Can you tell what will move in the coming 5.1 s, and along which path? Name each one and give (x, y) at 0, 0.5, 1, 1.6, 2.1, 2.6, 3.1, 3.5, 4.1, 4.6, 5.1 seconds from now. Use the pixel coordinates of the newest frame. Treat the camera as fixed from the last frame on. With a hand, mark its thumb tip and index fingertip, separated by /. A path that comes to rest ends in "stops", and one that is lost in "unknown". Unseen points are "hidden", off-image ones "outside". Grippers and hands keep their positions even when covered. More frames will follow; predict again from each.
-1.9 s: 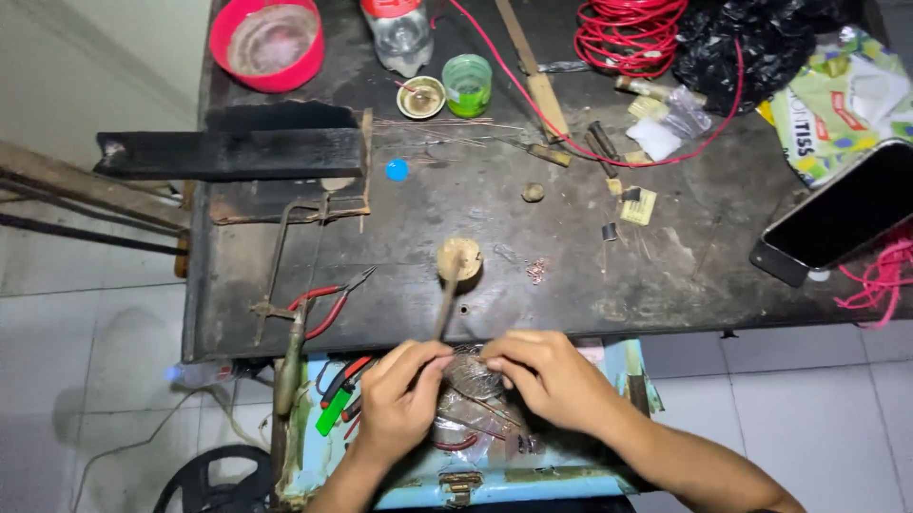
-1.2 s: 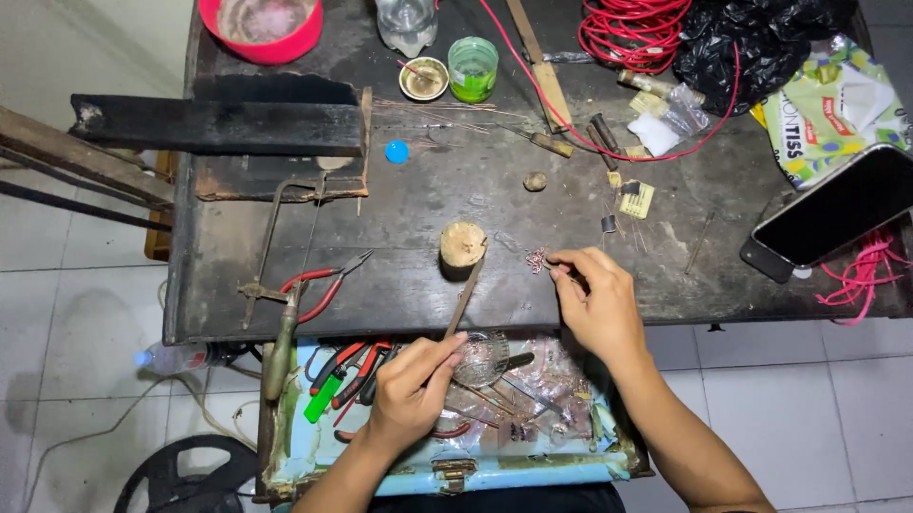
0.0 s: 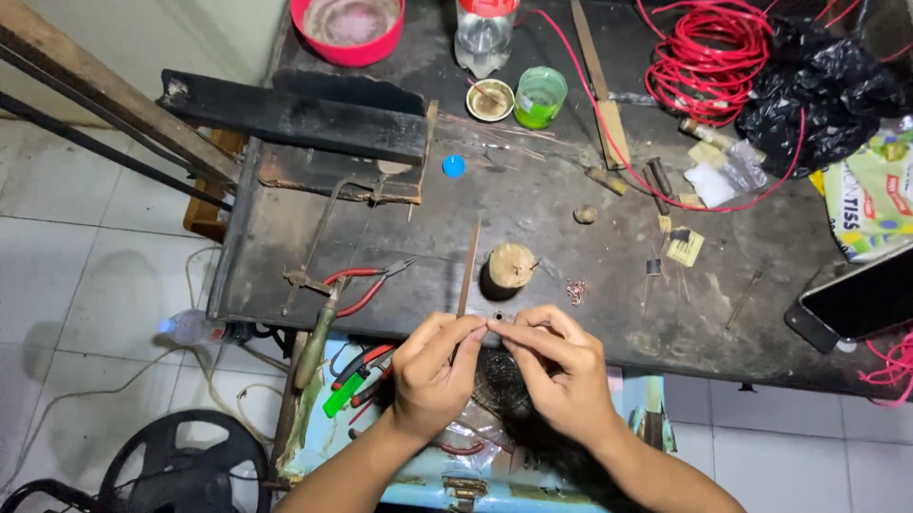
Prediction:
flat metal hand file: (468, 271) (488, 272) (492, 274) (491, 273) (493, 277) (494, 277) (500, 283) (502, 285) (497, 279) (483, 320) (493, 309)
small thin brass pin: (488, 325) (500, 332) (498, 331) (498, 333) (502, 343) (502, 341) (502, 348) (502, 348) (498, 342) (516, 292) (516, 290)
left hand: (479, 330)/(483, 320) (486, 336)/(496, 331) (481, 334)/(493, 330) (488, 334)/(492, 329) (494, 336)/(499, 341) (494, 336)/(500, 341) (492, 343)/(502, 350) (495, 347)/(502, 352) (492, 337)/(503, 334) (460, 365)/(475, 334) (467, 370)/(477, 339)
right hand: (514, 340)/(493, 324) (510, 338)/(506, 335) (508, 335)/(507, 336) (509, 336)/(507, 335) (510, 341)/(503, 340) (512, 340)/(507, 342) (510, 347)/(504, 345) (511, 349)/(508, 343) (505, 339)/(499, 347) (526, 296)/(518, 292) (527, 291)/(519, 293)

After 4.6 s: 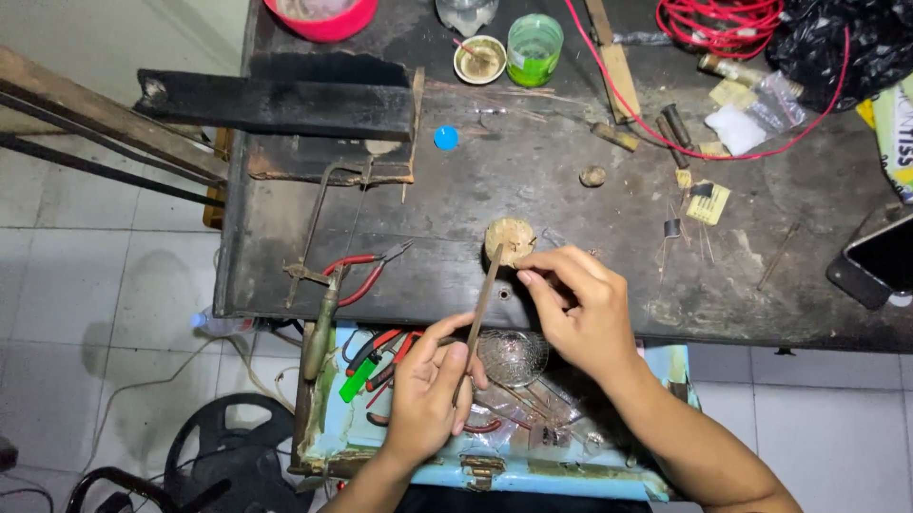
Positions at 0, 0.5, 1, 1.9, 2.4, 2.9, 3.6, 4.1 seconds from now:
flat metal hand file: (484, 299) (495, 287) (497, 286) (491, 292) (502, 264) (503, 260) (494, 289) (491, 264)
left hand: (462, 347)/(477, 314) (471, 352)/(480, 319) (475, 347)/(484, 314) (469, 352)/(478, 321) (483, 327)/(490, 295) (484, 320)/(496, 292) (469, 350)/(485, 323) (472, 320)/(483, 291)

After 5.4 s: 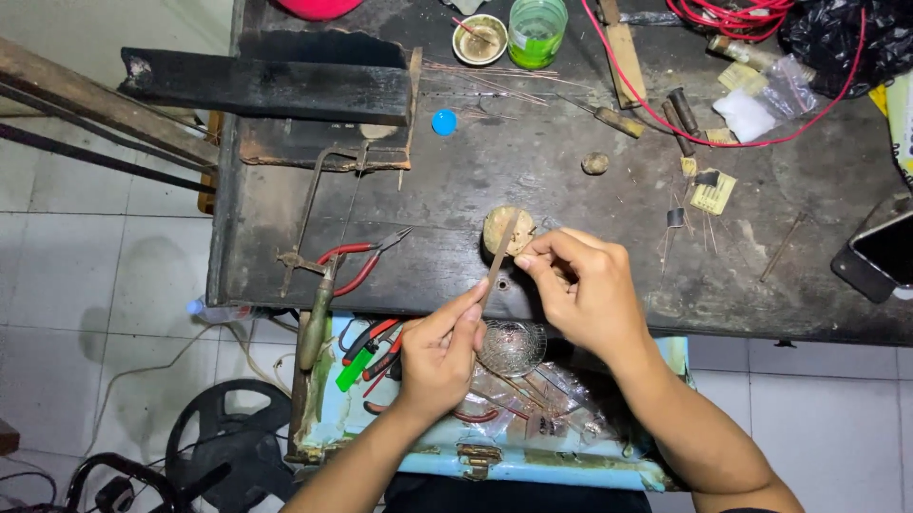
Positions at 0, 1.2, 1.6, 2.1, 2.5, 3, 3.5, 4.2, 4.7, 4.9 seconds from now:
flat metal hand file: (499, 255) (484, 284) (487, 285) (498, 257) (492, 287) (505, 250) (513, 235) (494, 214) (493, 265) (503, 274)
small thin brass pin: (515, 258) (515, 261) (513, 260) (513, 261) (514, 257) (513, 258) (517, 255) (519, 255) (508, 331) (519, 337)
left hand: (476, 314)/(486, 281) (460, 344)/(470, 311) (463, 347)/(472, 313) (474, 318)/(484, 285) (472, 348)/(472, 318) (482, 315)/(484, 284) (489, 296)/(501, 271) (491, 278)/(495, 247) (487, 330)/(496, 323) (498, 339)/(506, 335)
right hand: (524, 255)/(530, 266) (525, 261)/(528, 265) (523, 262)/(526, 265) (524, 262)/(527, 265) (521, 261)/(530, 266) (521, 260)/(528, 268) (527, 256)/(525, 267) (527, 254)/(524, 271) (522, 326)/(521, 333) (534, 334)/(534, 344)

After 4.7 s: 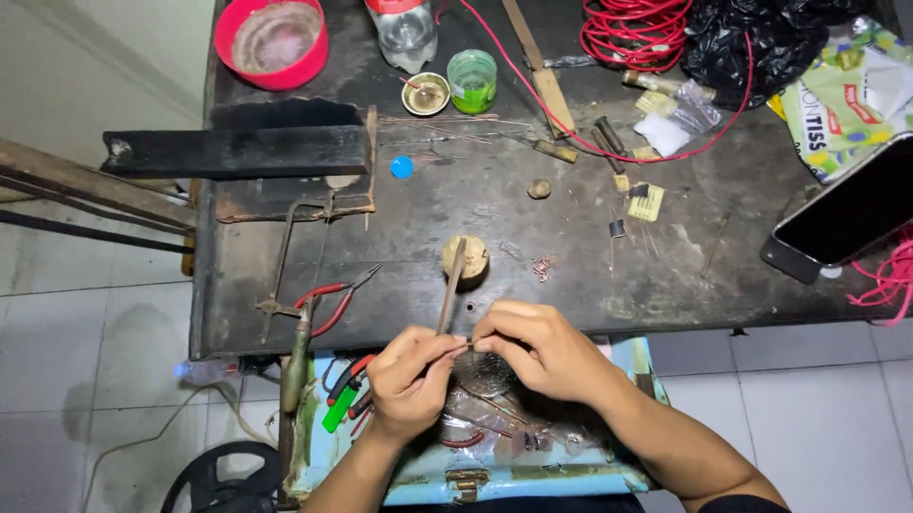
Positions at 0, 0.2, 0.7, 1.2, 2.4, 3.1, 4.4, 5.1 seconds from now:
flat metal hand file: (451, 286) (461, 294) (489, 308) (484, 312) (423, 279) (407, 274) (432, 270) (425, 269)
small thin brass pin: (471, 345) (481, 349) (556, 257) (552, 259) (458, 330) (444, 328) (461, 338) (459, 334)
left hand: (452, 347)/(459, 339) (463, 354)/(469, 349) (466, 364)/(481, 351) (468, 364)/(480, 351) (448, 335)/(448, 328) (434, 328)/(437, 326) (447, 332)/(456, 330) (450, 335)/(452, 330)
right hand: (481, 338)/(483, 346) (493, 345)/(496, 355) (569, 258)/(560, 253) (563, 261)/(553, 254) (474, 327)/(462, 331) (462, 333)/(446, 326) (478, 332)/(468, 335) (463, 337)/(464, 336)

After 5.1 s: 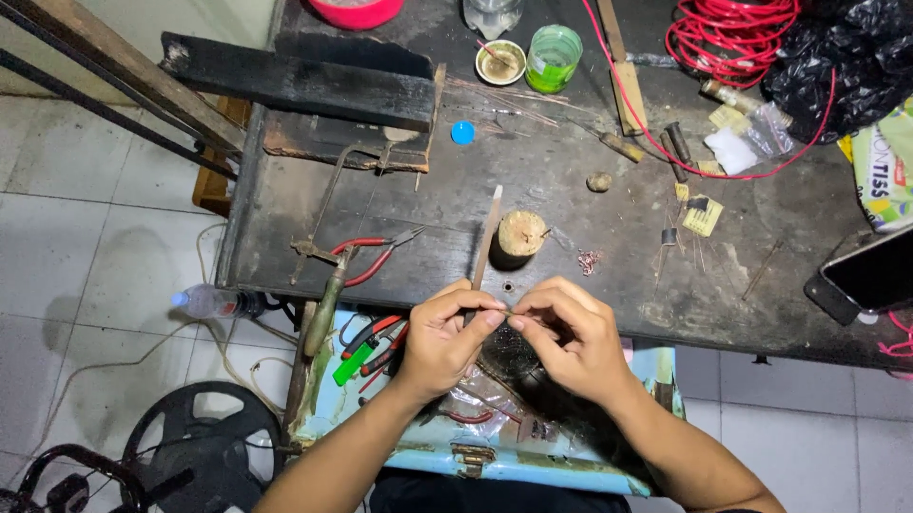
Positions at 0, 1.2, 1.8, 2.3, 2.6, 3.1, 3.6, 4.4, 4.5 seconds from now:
flat metal hand file: (485, 241) (497, 250) (498, 254) (491, 245) (487, 242) (488, 247) (491, 274) (500, 283) (503, 279)
small thin brass pin: (509, 312) (508, 332) (508, 334) (508, 320) (506, 319) (509, 319) (531, 257) stops
left hand: (498, 311)/(501, 307) (501, 329)/(504, 326) (500, 328)/(501, 326) (499, 323)/(500, 319) (499, 321)/(502, 316) (501, 321)/(502, 314) (475, 310)/(488, 283) (471, 339)/(483, 308) (476, 338)/(484, 306)
right hand: (514, 315)/(516, 315) (520, 323)/(517, 358) (511, 331)/(510, 350) (515, 320)/(513, 327) (515, 323)/(509, 339) (512, 319)/(508, 338) (542, 263)/(539, 259) (537, 258)/(531, 253) (539, 260)/(530, 254)

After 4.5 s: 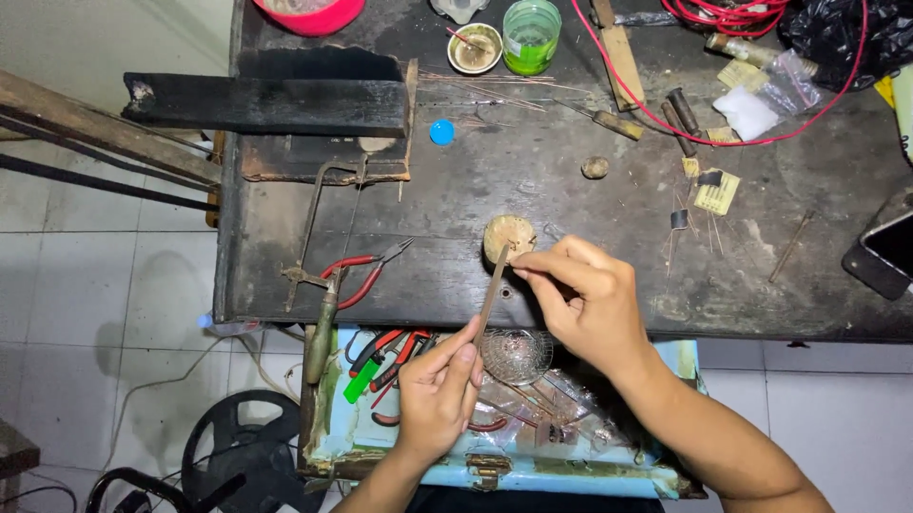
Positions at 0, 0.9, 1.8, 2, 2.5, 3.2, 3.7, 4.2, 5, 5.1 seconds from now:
flat metal hand file: (494, 288) (502, 266) (502, 249) (491, 271) (499, 267) (498, 271) (504, 257) (510, 247) stops
left hand: (470, 354)/(476, 319) (483, 324)/(492, 295) (485, 301)/(492, 270) (472, 335)/(478, 299) (478, 322)/(487, 290) (474, 323)/(485, 298) (480, 322)/(491, 300) (486, 311)/(499, 290) (481, 319)/(494, 296) (484, 320)/(498, 297)
right hand: (525, 269)/(514, 264) (523, 266)/(513, 268) (528, 274)/(522, 269) (526, 272)/(528, 276) (527, 271)/(531, 281) (528, 270)/(526, 273) (529, 270)/(525, 276) (527, 267)/(525, 277) (527, 272)/(522, 288) (524, 272)/(520, 289)

